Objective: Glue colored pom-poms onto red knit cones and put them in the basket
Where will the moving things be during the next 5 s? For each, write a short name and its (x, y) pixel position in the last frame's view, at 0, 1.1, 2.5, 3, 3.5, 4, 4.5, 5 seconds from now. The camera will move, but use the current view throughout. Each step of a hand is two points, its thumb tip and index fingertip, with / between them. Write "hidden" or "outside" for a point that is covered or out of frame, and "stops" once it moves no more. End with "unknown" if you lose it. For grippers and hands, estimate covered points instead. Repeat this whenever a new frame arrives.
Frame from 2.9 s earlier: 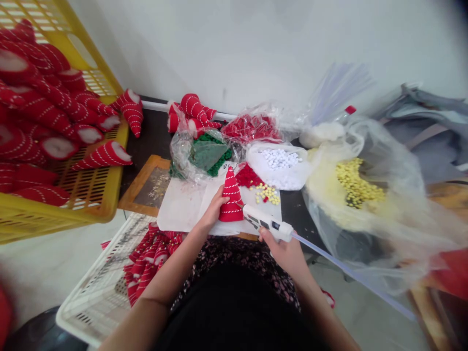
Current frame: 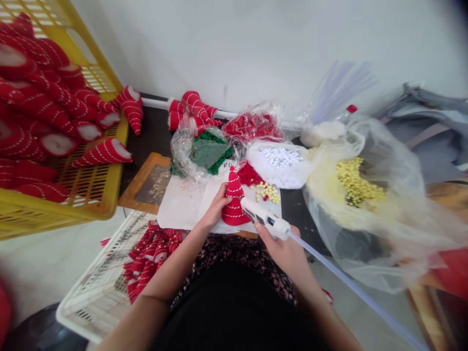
white hot glue gun: (268, 220) (277, 210) (281, 209) (274, 204) (295, 215) (287, 218) (278, 223) (278, 223)
right hand: (255, 223)/(259, 230) (269, 210)/(263, 225) (265, 211)/(261, 214) (261, 207)/(258, 217) (286, 216)/(282, 226) (289, 217)/(297, 226) (264, 212)/(260, 212) (267, 206)/(266, 206)

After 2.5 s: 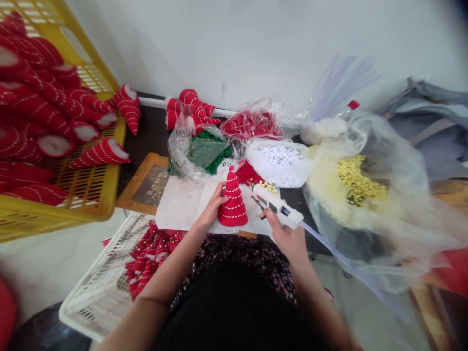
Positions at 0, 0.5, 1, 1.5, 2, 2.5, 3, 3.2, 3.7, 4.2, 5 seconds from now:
white hot glue gun: (280, 209) (273, 205) (295, 215) (288, 218) (276, 222) stops
yellow pom-pom: hidden hidden hidden hidden hidden hidden (249, 198) (246, 195) (241, 197) (243, 193) (251, 186)
right hand: (263, 211)/(260, 214) (260, 207)/(257, 217) (285, 216)/(282, 225) (289, 217)/(297, 225) (263, 211)/(260, 211) (266, 205)/(266, 205) (249, 199)/(248, 198) (247, 196)/(246, 195) (241, 198)/(241, 198) (247, 193)/(244, 194) (254, 188)/(251, 187)

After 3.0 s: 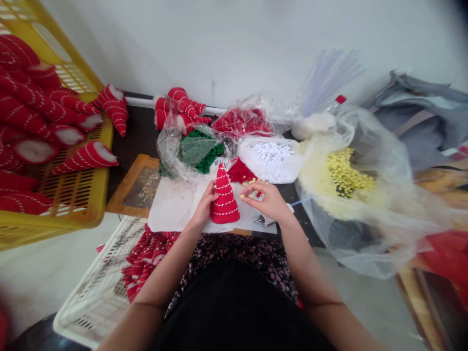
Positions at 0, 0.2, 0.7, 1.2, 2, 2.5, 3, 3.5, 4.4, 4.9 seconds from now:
yellow pom-pom: (242, 196) (239, 193) (234, 195) (236, 192) (244, 184) (230, 184) stops
right hand: (242, 197)/(241, 196) (240, 194)/(239, 193) (234, 196)/(234, 197) (240, 192)/(237, 192) (246, 186)/(243, 185) (235, 186)/(227, 187) (222, 203)/(219, 207) (242, 182)/(237, 182) (249, 176)/(244, 176) (246, 180)/(242, 184)

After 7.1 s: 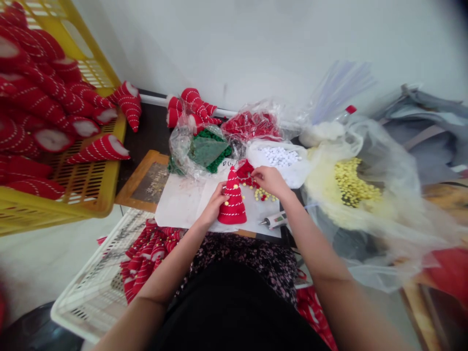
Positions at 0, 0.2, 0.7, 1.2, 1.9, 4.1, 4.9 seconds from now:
green pom-pom: hidden hidden hidden hidden hidden (222, 157) (240, 192)
right hand: (256, 178)/(250, 179) (251, 181)/(246, 181) (250, 174)/(251, 172) (244, 182)/(242, 181) (278, 161)/(273, 162) (225, 159)/(219, 160) (240, 193)/(238, 194)

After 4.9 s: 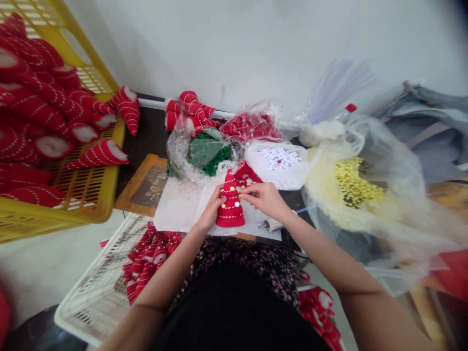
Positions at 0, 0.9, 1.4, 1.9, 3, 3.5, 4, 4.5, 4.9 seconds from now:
red knit cone with white stitching: (100, 155) (100, 155) (100, 155) (100, 155) (100, 155) (98, 158) (156, 178) (219, 199) (235, 191)
white hot glue gun: (275, 224) (275, 224) (275, 224) (275, 224) (275, 224) (287, 223) (291, 222) (303, 220) (292, 225)
right hand: (238, 196)/(236, 198) (238, 194)/(235, 197) (233, 181)/(229, 182) (235, 180)/(228, 182) (290, 201)/(289, 199) (292, 233)/(295, 230) (289, 231)/(297, 232) (291, 225)/(282, 228) (283, 228)/(274, 237)

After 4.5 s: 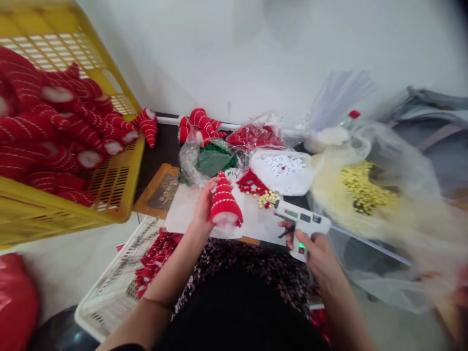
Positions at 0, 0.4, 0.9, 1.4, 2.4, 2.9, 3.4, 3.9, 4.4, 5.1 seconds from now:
red knit cone with white stitching: (224, 203) (240, 196) (242, 198) (242, 198) (244, 200) (241, 199) (241, 200) (243, 200) (247, 201) (248, 202)
white hot glue gun: (303, 221) (293, 226) (281, 224) (280, 225) (278, 215) (286, 211) (283, 211) (288, 217) (273, 227) (285, 224)
left hand: (218, 182)/(220, 181) (246, 183)/(239, 175) (246, 181)/(241, 174) (245, 181)/(241, 174) (245, 181)/(242, 175) (242, 181)/(239, 176) (241, 182)/(238, 176) (244, 183)/(240, 178) (255, 187)/(247, 182) (251, 184)/(245, 182)
right hand: (293, 228)/(286, 231) (284, 230)/(277, 240) (272, 230)/(274, 242) (272, 233)/(274, 242) (270, 222)/(273, 234) (278, 217)/(274, 230) (275, 215)/(271, 233) (278, 224)/(276, 229) (268, 231)/(270, 235) (279, 231)/(279, 233)

